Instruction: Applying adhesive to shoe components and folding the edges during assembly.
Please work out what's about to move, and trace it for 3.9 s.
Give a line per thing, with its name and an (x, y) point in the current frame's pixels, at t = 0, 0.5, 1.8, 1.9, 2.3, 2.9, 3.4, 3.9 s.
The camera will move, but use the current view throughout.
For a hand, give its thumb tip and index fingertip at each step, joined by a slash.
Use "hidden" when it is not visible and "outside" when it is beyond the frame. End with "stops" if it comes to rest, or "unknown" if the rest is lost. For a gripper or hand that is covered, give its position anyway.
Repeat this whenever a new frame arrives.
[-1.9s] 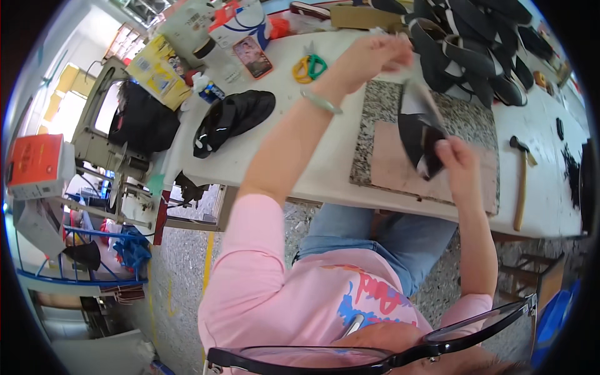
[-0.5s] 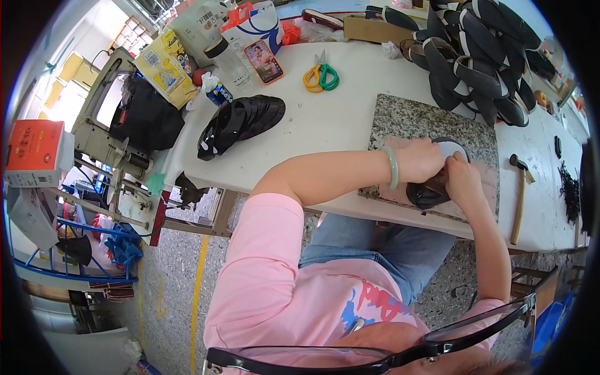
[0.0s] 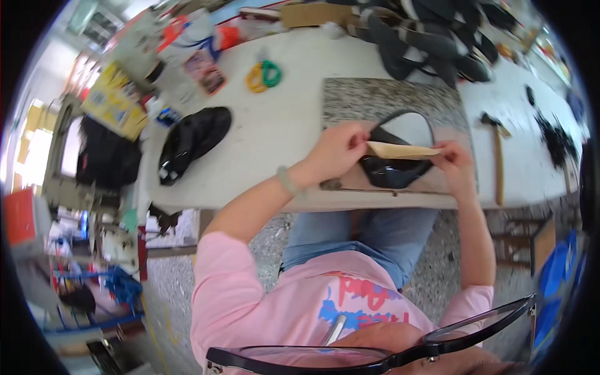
black shoe upper with beige lining: (398, 153) (389, 156) (390, 163) (388, 163) (387, 161) (381, 160) stops
left hand: (362, 146)/(360, 144) (373, 147)/(375, 135) (397, 151)/(384, 138) (392, 149)/(379, 140) (381, 143)/(365, 135) (370, 151)/(368, 142) (378, 147)/(372, 137) (367, 139)/(366, 134)
right hand: (432, 156)/(438, 157) (407, 152)/(413, 140) (412, 185)/(405, 168) (414, 180)/(407, 162) (407, 164)/(399, 153) (411, 163)/(405, 149) (404, 174)/(397, 157) (393, 167)/(385, 156)

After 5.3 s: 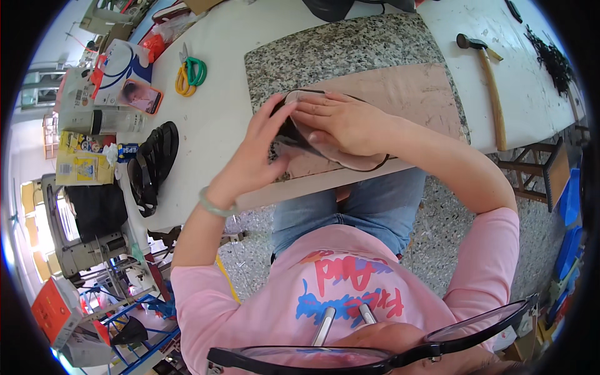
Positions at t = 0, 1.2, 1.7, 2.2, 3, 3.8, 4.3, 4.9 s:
black shoe upper with beige lining: (323, 133) (340, 82) (311, 121) (313, 108) (316, 142) (341, 115) (376, 98) (364, 113)
left hand: (279, 149)/(292, 104) (291, 75)/(293, 57) (253, 81)/(265, 71) (293, 113)/(301, 102) (290, 140)/(309, 133) (286, 112)/(315, 103) (293, 76)/(286, 45) (319, 99)/(324, 80)
right hand: (320, 133)/(296, 111) (315, 59)/(309, 45) (308, 61)/(272, 50) (329, 90)/(316, 96) (333, 142)/(325, 122) (315, 140)/(333, 139) (311, 103)/(323, 95) (353, 217)/(335, 165)

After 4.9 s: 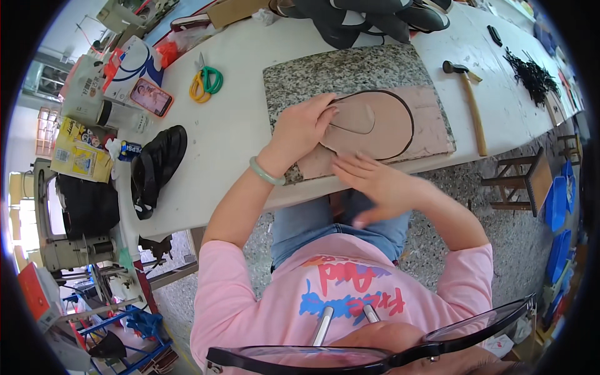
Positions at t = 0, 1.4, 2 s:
black shoe upper with beige lining: (367, 125) (384, 105) (398, 108)
wooden-handled hammer: (471, 102) (446, 123) (425, 134)
left hand: (331, 111)/(335, 95) (369, 84)/(368, 80) (379, 91)/(378, 83)
right hand: (358, 216)/(342, 170) (434, 122)/(431, 96) (419, 142)/(410, 114)

